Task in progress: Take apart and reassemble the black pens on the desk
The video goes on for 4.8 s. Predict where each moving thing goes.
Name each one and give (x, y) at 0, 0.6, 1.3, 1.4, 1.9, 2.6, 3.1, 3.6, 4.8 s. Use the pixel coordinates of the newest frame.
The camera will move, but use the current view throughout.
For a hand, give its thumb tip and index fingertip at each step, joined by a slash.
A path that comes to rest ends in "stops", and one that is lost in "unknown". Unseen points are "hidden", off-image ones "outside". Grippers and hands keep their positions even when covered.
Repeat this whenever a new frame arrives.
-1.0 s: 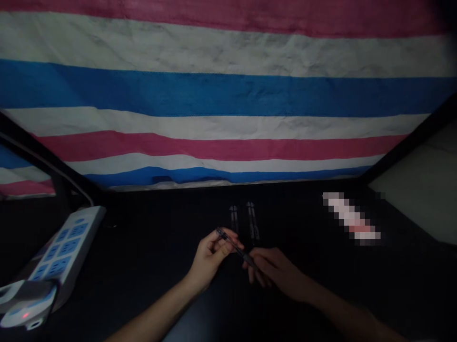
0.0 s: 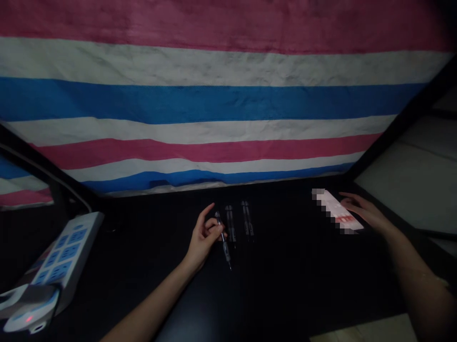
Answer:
black retractable pen: (224, 241) (225, 241) (228, 240) (227, 240) (228, 240) (224, 223) stops
black retractable pen: (246, 220) (246, 220) (246, 220) (246, 220) (246, 220) (246, 220) (246, 220) (246, 220) (226, 247)
left hand: (222, 226)/(213, 204) (225, 227)/(220, 210) (228, 228)/(223, 212) (227, 227)/(222, 212) (227, 227)/(220, 211) (228, 208)/(221, 197) (227, 223)/(223, 209) (219, 229)/(218, 220) (210, 232)/(216, 235)
right hand: (342, 200)/(338, 195) (350, 199)/(343, 192) (255, 231)/(246, 232) (257, 229)/(249, 230) (258, 228)/(251, 229) (260, 228)/(251, 228) (254, 243)/(241, 236) (250, 239)/(242, 239) (247, 257)/(245, 251)

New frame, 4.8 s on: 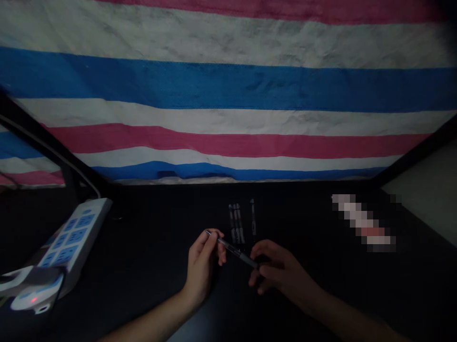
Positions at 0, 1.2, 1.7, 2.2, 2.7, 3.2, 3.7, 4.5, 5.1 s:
left hand: (217, 232)/(224, 236) (215, 243)/(224, 247) (214, 242)/(224, 245) (213, 241)/(222, 244) (211, 241)/(219, 241) (214, 244)/(224, 244) (215, 245)/(226, 245) (216, 244)/(226, 246) (232, 244)/(232, 229)
right hand: (257, 266)/(254, 257) (253, 264)/(255, 273) (254, 263)/(257, 266) (266, 263)/(272, 261) (285, 261)/(288, 257) (260, 262)/(266, 262) (259, 259)/(259, 269) (257, 268)/(258, 270) (253, 274)/(255, 276)

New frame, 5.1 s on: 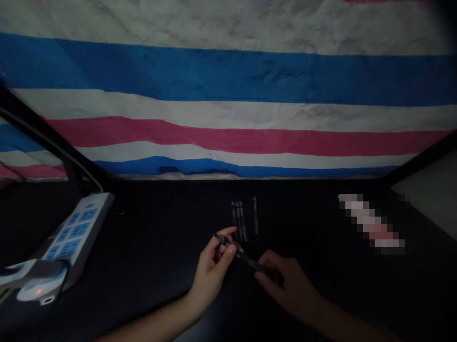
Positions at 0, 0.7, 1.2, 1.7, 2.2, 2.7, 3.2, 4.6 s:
black retractable pen: (238, 253) (235, 249) (235, 249) (235, 249) (232, 244) (226, 236) (231, 230) (232, 225)
black pen with gray grip: (256, 218) (256, 218) (256, 218) (256, 218) (256, 218) (256, 218) (256, 218) (341, 225)
left hand: (235, 243)/(235, 227) (233, 233)/(228, 218) (234, 233)/(229, 218) (233, 233)/(228, 219) (231, 229)/(224, 213) (225, 219)/(219, 206) (226, 225)/(221, 202) (234, 237)/(237, 235)
right hand: (256, 274)/(258, 276) (260, 265)/(254, 268) (259, 264)/(253, 268) (259, 264)/(253, 268) (259, 266)/(253, 268) (259, 266)/(253, 268) (262, 259)/(255, 259) (351, 197)/(350, 196)

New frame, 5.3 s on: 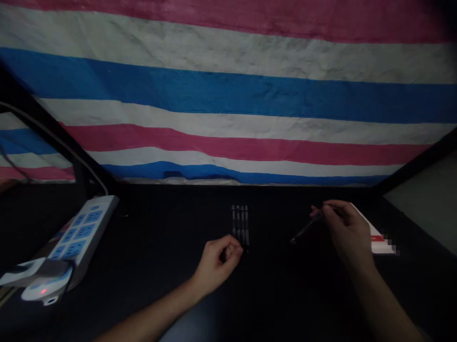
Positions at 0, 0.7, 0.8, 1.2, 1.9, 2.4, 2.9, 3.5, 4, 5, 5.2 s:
black pen with gray grip: (308, 226) (236, 267) (235, 270) (235, 270) (236, 268) (236, 266) (234, 260) (234, 259) (237, 263) (237, 267) (237, 273)
left hand: (241, 248)/(240, 257) (230, 264)/(238, 289) (230, 264)/(238, 292) (228, 258)/(239, 294) (231, 259)/(243, 293) (231, 256)/(244, 290) (229, 250)/(242, 284) (226, 250)/(241, 283) (232, 254)/(245, 289) (232, 255)/(242, 289) (231, 261)/(238, 293)
right hand: (324, 206)/(324, 203) (265, 259)/(262, 274) (264, 262)/(262, 281) (267, 279)/(260, 270) (270, 267)/(271, 280) (270, 265)/(271, 274) (277, 262)/(280, 265) (289, 260)/(292, 262) (269, 269)/(268, 275) (265, 275)/(259, 274) (263, 275)/(264, 290)

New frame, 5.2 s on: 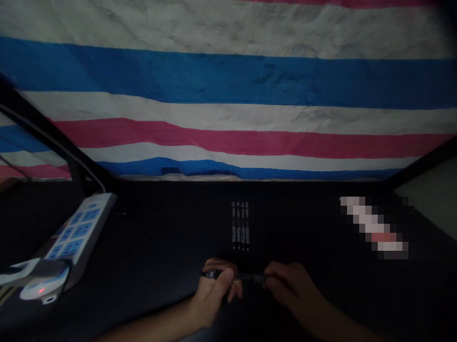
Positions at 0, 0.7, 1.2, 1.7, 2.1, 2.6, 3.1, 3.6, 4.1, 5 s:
black pen with gray grip: (236, 276) (230, 245) (230, 248) (231, 248) (228, 241) (224, 238) (221, 227) (230, 224) (239, 226) (237, 227)
left hand: (229, 265)/(237, 297) (229, 233)/(220, 211) (231, 234)/(225, 216) (232, 234)/(224, 216) (230, 229)/(221, 210) (226, 224)/(218, 208) (223, 215)/(215, 197) (218, 234)/(229, 223) (229, 241)/(239, 245) (137, 208)/(127, 202)
right hand: (264, 278)/(265, 294) (260, 272)/(254, 273) (261, 267)/(254, 265) (261, 266)/(254, 265) (260, 264)/(253, 263) (260, 253)/(254, 253) (259, 239)/(254, 242) (265, 243)/(258, 227) (267, 242)/(257, 226) (268, 236)/(260, 225)

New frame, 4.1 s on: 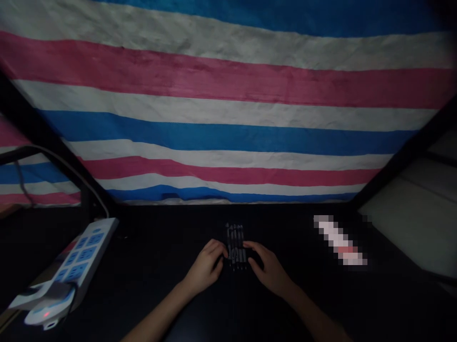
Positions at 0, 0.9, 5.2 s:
left hand: (220, 259)/(228, 262) (139, 232)/(130, 225) (127, 225)/(125, 225)

